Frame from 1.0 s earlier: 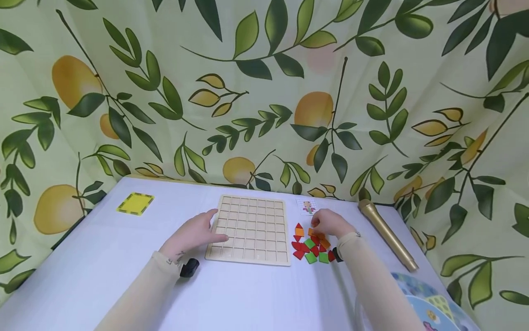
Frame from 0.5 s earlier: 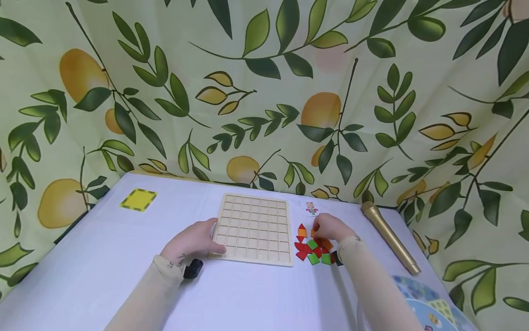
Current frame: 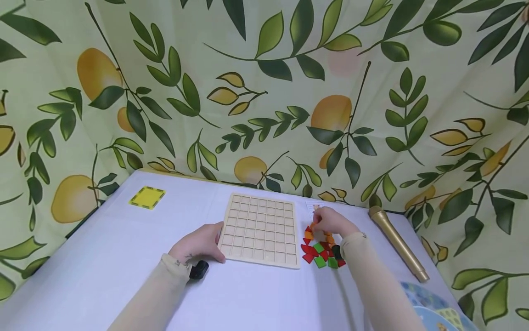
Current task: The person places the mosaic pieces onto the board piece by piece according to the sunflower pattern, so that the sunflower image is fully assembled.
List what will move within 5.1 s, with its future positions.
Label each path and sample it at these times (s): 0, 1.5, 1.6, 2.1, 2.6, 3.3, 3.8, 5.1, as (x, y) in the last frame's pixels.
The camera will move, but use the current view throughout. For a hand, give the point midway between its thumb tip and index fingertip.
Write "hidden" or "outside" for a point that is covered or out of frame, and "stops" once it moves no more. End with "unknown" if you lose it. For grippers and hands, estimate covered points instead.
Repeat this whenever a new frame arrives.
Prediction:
orange square tile: (313, 226) (261, 209) stops
red triangle tile: (325, 225) (325, 225) (325, 225) (325, 225) (324, 225) (297, 203) (259, 198) (253, 205)
left hand: (229, 251) (226, 242) stops
right hand: (316, 230) (267, 208) (266, 208) (318, 212) (327, 226) (298, 208) (260, 201) (256, 209)

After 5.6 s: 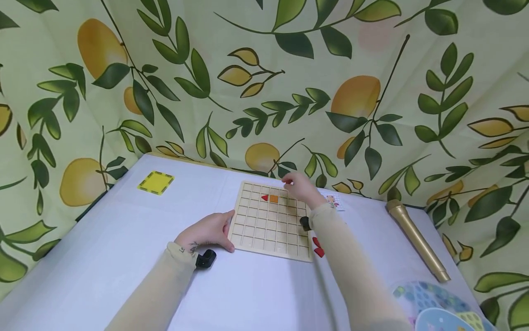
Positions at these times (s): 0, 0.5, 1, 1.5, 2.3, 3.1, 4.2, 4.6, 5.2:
red triangle tile: (321, 221) (321, 221) (320, 221) (318, 216) (286, 199) stops
orange round tile: (345, 234) (345, 234) (345, 234) (345, 234) (345, 234) (345, 234) (342, 232) (334, 227) (279, 207)
right hand: (286, 185) (325, 220) (322, 225) (321, 217) (291, 197) (288, 201) (347, 237) (335, 223) (283, 207)

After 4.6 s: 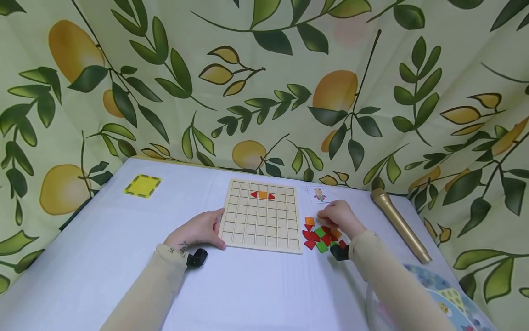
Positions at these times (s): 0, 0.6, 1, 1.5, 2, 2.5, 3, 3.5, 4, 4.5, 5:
orange round tile: (321, 219) (268, 203) (263, 202) stops
orange square tile: (330, 216) (330, 216) (330, 216) (330, 216) (329, 216) (328, 215) (260, 198) (253, 202) stops
right hand: (322, 215) (271, 203) (268, 204) (291, 187) (335, 214) (330, 215) (265, 199) (257, 201) (271, 193) (316, 214) (316, 225)

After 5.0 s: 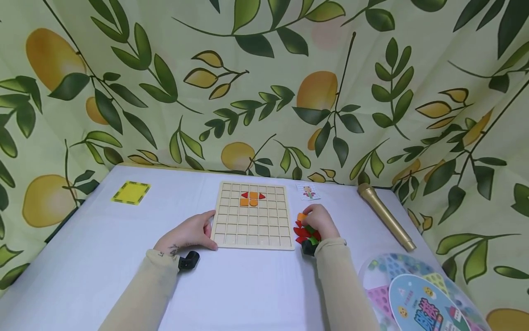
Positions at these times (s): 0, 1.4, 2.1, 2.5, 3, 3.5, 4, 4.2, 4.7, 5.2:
orange square tile: (301, 218) (262, 203) stops
right hand: (306, 221) (267, 203) (254, 203) (293, 193) (317, 225) (303, 228) (304, 228) (303, 227) (318, 225) (332, 232)

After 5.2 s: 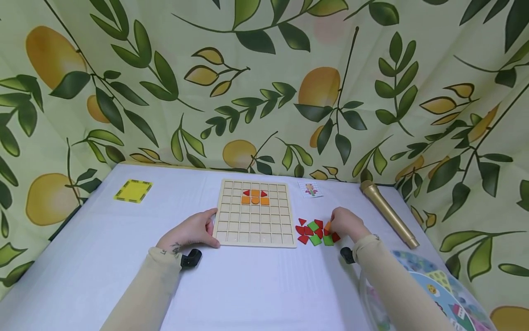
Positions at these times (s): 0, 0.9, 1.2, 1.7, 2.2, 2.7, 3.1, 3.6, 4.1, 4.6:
orange square tile: (328, 226) (257, 209) stops
red triangle tile: (302, 222) (302, 222) (302, 222) (302, 222) (300, 221) (301, 221) (293, 211) (266, 209) stops
right hand: (334, 230) (261, 206) (260, 207) (264, 207) (305, 223) (307, 227) (298, 216) (269, 208) (268, 209) (280, 203)

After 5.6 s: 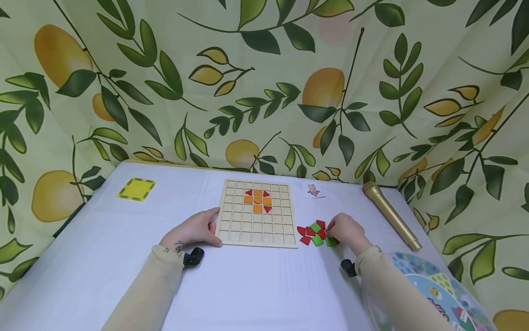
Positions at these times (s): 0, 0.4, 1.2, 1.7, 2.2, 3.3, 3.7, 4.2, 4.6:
red triangle tile: (328, 232) (327, 230) (260, 206) (248, 208) stops
right hand: (332, 237) (329, 237) (263, 208) (252, 207) (250, 210) (269, 199) (310, 215) (318, 230) (318, 224)

